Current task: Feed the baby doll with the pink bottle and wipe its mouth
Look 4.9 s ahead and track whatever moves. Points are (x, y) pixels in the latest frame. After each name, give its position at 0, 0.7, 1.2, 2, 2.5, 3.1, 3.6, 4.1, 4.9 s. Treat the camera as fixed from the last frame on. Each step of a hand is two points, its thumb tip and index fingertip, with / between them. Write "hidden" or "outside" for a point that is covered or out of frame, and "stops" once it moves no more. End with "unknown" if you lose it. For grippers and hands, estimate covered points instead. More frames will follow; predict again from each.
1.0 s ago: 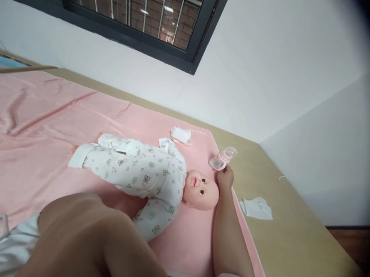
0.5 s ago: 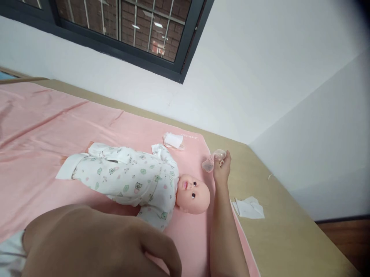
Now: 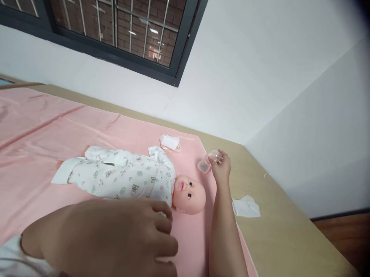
pink baby bottle: (206, 163) (175, 156) (166, 158) (166, 159) (167, 159) (167, 158) (167, 159) (168, 159) (157, 143)
clear bottle cap: (216, 156) (197, 148) (186, 154) (186, 154) (186, 154) (187, 154) (186, 155) (186, 154) (216, 147)
right hand: (210, 157)/(218, 150) (191, 152)/(200, 140) (178, 156)/(188, 142) (179, 157)/(185, 142) (181, 156)/(186, 144) (180, 156)/(186, 144) (180, 157)/(186, 144) (181, 155)/(185, 144) (211, 147)/(220, 140)

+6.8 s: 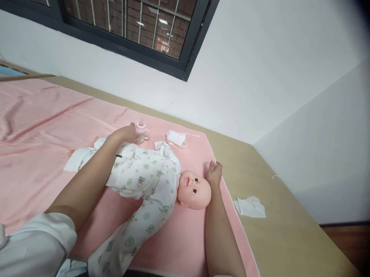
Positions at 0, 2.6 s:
left hand: (138, 138)/(134, 127) (195, 152)/(188, 155)
right hand: (213, 160)/(216, 161) (160, 155)/(168, 164)

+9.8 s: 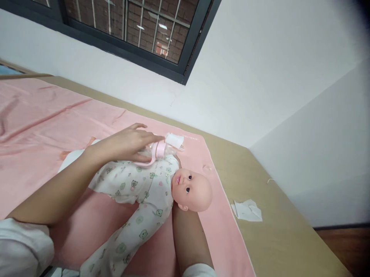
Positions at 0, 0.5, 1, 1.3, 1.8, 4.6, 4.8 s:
pink baby bottle: (154, 151) (138, 130) (131, 133) stops
baby doll in white pajamas: hidden hidden (137, 176) (137, 176) (137, 176) (145, 188) (145, 188)
left hand: (151, 156)/(163, 142) (138, 135)/(142, 116) (132, 139)/(132, 130) (131, 139)/(129, 129) (132, 138)/(128, 121) (208, 183)/(200, 184) (203, 179)/(195, 179)

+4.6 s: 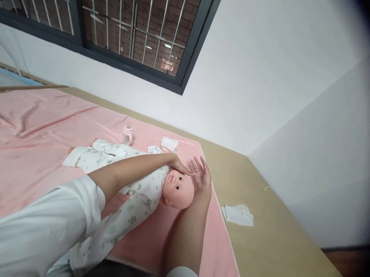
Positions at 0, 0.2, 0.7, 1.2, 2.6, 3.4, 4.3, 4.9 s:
white tissue: (169, 143) (169, 143) (176, 145) (176, 145) (169, 160) (159, 178) (163, 180) (166, 175)
left hand: (195, 180)/(190, 183) (192, 178)/(186, 179) (175, 149)/(175, 146) (174, 149)/(174, 145) (166, 161)/(168, 159) (169, 177)/(158, 171) (165, 175)/(160, 175) (165, 167)/(169, 173)
right hand: (204, 163)/(200, 158) (201, 162)/(198, 158) (198, 160)/(195, 155) (198, 160)/(196, 156) (176, 150)/(174, 138) (191, 158)/(191, 152) (184, 162)/(182, 159) (184, 162)/(183, 159)

